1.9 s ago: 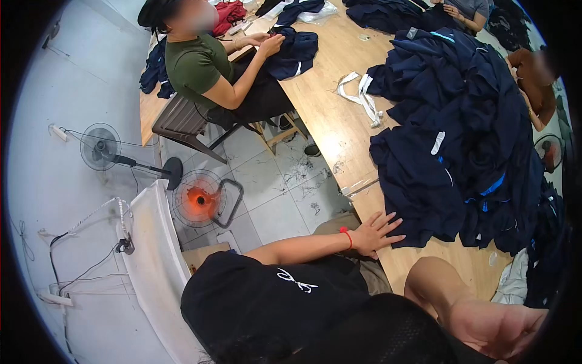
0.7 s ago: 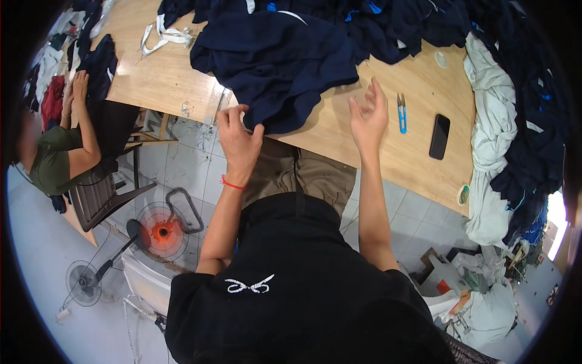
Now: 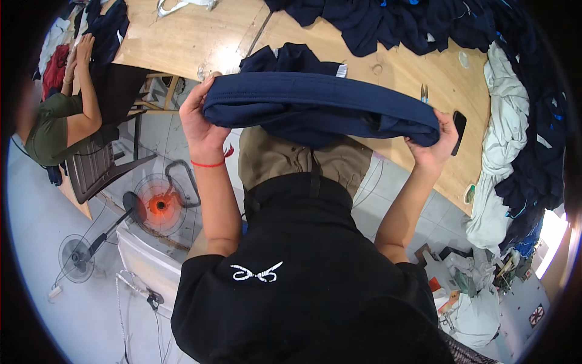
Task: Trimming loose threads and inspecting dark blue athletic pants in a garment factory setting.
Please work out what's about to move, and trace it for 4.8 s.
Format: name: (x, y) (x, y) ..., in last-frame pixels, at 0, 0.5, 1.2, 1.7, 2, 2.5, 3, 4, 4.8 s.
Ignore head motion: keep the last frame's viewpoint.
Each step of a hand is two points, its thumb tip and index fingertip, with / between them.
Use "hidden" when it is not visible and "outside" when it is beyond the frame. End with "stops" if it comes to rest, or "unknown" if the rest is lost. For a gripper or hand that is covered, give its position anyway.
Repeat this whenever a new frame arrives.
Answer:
navy athletic shorts: (309, 102) (313, 114) (332, 105) (344, 102) (339, 95) (328, 87) (340, 95) (326, 95) (316, 85)
left hand: (205, 81)/(218, 74) (219, 98)/(215, 112) (187, 84)/(219, 65) (187, 81)/(218, 62) (190, 81)/(222, 61) (208, 76)/(255, 60) (284, 99)/(292, 73) (247, 117)/(254, 86) (243, 59)/(242, 67)
right hand: (437, 112)/(429, 106) (464, 137)/(455, 132) (459, 133)/(448, 119) (457, 132)/(447, 119) (454, 129)/(442, 114) (436, 116)/(422, 103) (422, 122)/(412, 108) (388, 160)/(388, 132) (395, 91)/(394, 99)

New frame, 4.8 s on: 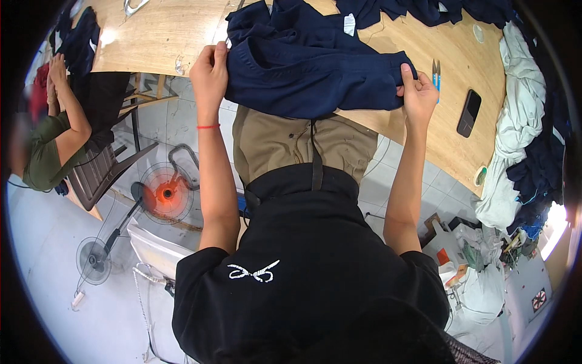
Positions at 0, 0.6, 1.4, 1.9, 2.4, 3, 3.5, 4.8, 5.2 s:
navy athletic shorts: (309, 68) (309, 62) (335, 99) (300, 65) (228, 111) (252, 70) (262, 66) (317, 96) (315, 115)
white drawstring: hidden hidden hidden outside outside outside outside (293, 36) (314, 61)
left hand: (224, 44)/(224, 51) (334, 67)/(329, 51) (333, 109)/(339, 120) (339, 97)/(338, 92) (255, 117)/(248, 94) (199, 44)/(193, 40) (205, 42)/(200, 40) (300, 34)/(319, 49) (345, 76)/(344, 74)
right hand: (403, 66)/(402, 75) (359, 62)/(364, 50) (404, 126)/(406, 131) (362, 113)/(398, 81) (189, 97)/(154, 100) outside outside (335, 73)/(337, 48) (343, 97)/(349, 95)

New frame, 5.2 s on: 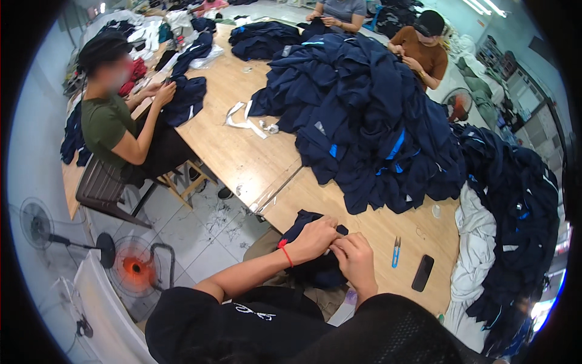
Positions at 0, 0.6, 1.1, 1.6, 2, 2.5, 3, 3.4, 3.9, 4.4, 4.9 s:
white drawstring: (324, 224) (336, 254) (343, 245) (334, 251) (338, 256) (350, 227) (346, 225) (347, 229) (329, 241) (322, 240) (330, 225)
left hand: (337, 238)/(337, 237) (342, 248)/(335, 250) (325, 254)/(329, 248) (329, 251)/(329, 251) (331, 253)/(329, 250) (344, 240)/(341, 247) (314, 233)/(317, 227) (322, 222)/(316, 231) (322, 243)/(326, 243) (323, 251)/(322, 246) (320, 232)/(324, 225)
right hand: (334, 245)/(338, 244) (344, 246)/(344, 246) (336, 242)/(337, 244) (328, 258)/(341, 241) (340, 261)/(345, 260) (353, 227)/(355, 224) (356, 226)/(359, 223) (358, 230)/(357, 225) (330, 234)/(332, 233) (329, 223)/(330, 226) (337, 220)/(337, 222)

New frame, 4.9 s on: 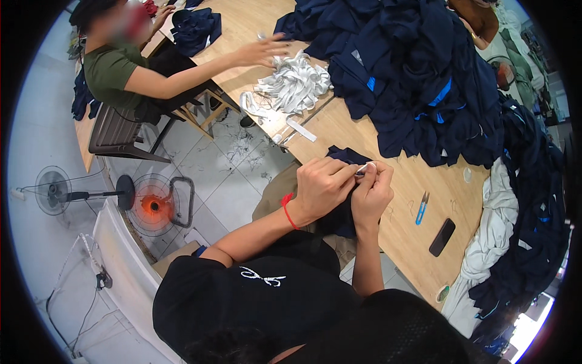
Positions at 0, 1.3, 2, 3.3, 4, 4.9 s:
navy athletic shorts: (338, 196) (342, 191) (361, 201) (357, 187) (361, 196) (381, 206)
white drawstring: (363, 168) (341, 165) (353, 219) (341, 157) (340, 167) hidden
bunch of white drawstrings: (294, 84) (300, 82) (298, 66) stops
left hand: (351, 176)/(356, 168) (313, 125)/(313, 100) (322, 147)/(326, 148) (324, 169)/(317, 161) (303, 163)/(296, 160) (342, 246)/(336, 236)
right hand: (371, 164)/(370, 166) (352, 181)/(358, 167) (399, 193)/(413, 179) (353, 193)/(358, 192) (415, 222)/(421, 218) (370, 222)/(376, 212)

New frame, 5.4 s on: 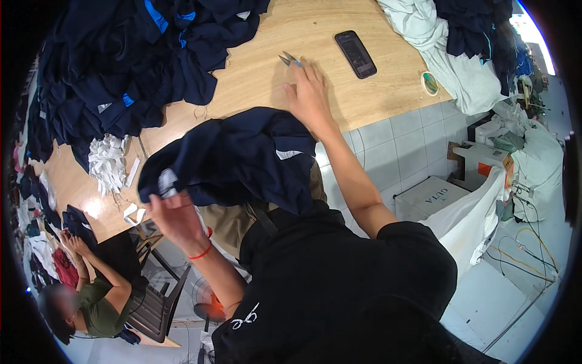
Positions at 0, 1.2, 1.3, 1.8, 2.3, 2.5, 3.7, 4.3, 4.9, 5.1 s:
navy athletic shorts: (236, 159) (216, 179) (214, 180) (212, 181) (212, 180) (214, 178) (212, 176) (217, 165) (202, 150) (207, 143)
blue thread snips: (293, 62) (242, 156) (242, 157) (242, 158) (242, 156) (253, 151) (235, 160) (310, 113) (311, 99) (320, 82)
left hand: (151, 198)/(148, 179) (206, 171)/(174, 160) (206, 174)/(175, 163) (207, 175)/(176, 159) (203, 172)/(175, 160) (198, 173)/(169, 164) (198, 173)/(168, 160) (209, 181)/(188, 166) (194, 156)/(186, 153) (190, 141)/(186, 139)
right hand: (287, 85)/(292, 68) (228, 171)/(240, 154) (226, 172)/(239, 155) (225, 170)/(236, 160) (229, 167)/(240, 160) (234, 161)/(245, 154) (220, 175)/(231, 159) (295, 113)/(303, 103) (295, 103)/(297, 102) (299, 85)/(305, 75)

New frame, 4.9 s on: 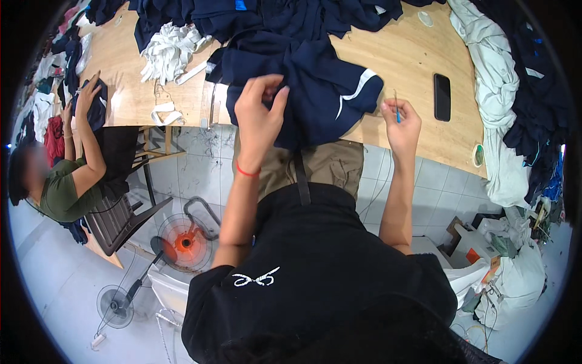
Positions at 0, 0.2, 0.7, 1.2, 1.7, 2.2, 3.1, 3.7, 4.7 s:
navy athletic shorts: (296, 89) (302, 87) (302, 95) (292, 93) (296, 105) (294, 106) (291, 98) (285, 98) (64, 300)
blue thread snips: (397, 109) (411, 101) (391, 138) (330, 137) (413, 110) (418, 113) (399, 110) (389, 62) (372, 50)
left hand: (283, 90)/(279, 82) (288, 74)/(284, 71) (262, 99)/(257, 79) (270, 120)/(251, 102) (227, 107)/(236, 106) (212, 107)/(228, 101) (240, 115)/(242, 94) (281, 102)/(275, 94) (56, 284)/(57, 313)
right hand: (385, 104)/(386, 104) (397, 93)/(403, 88) (375, 135)/(374, 129) (316, 136)/(329, 127) (406, 111)/(395, 106) (414, 110)/(402, 102) (380, 102)/(376, 105) (386, 66)/(389, 58) (377, 61)/(381, 55)

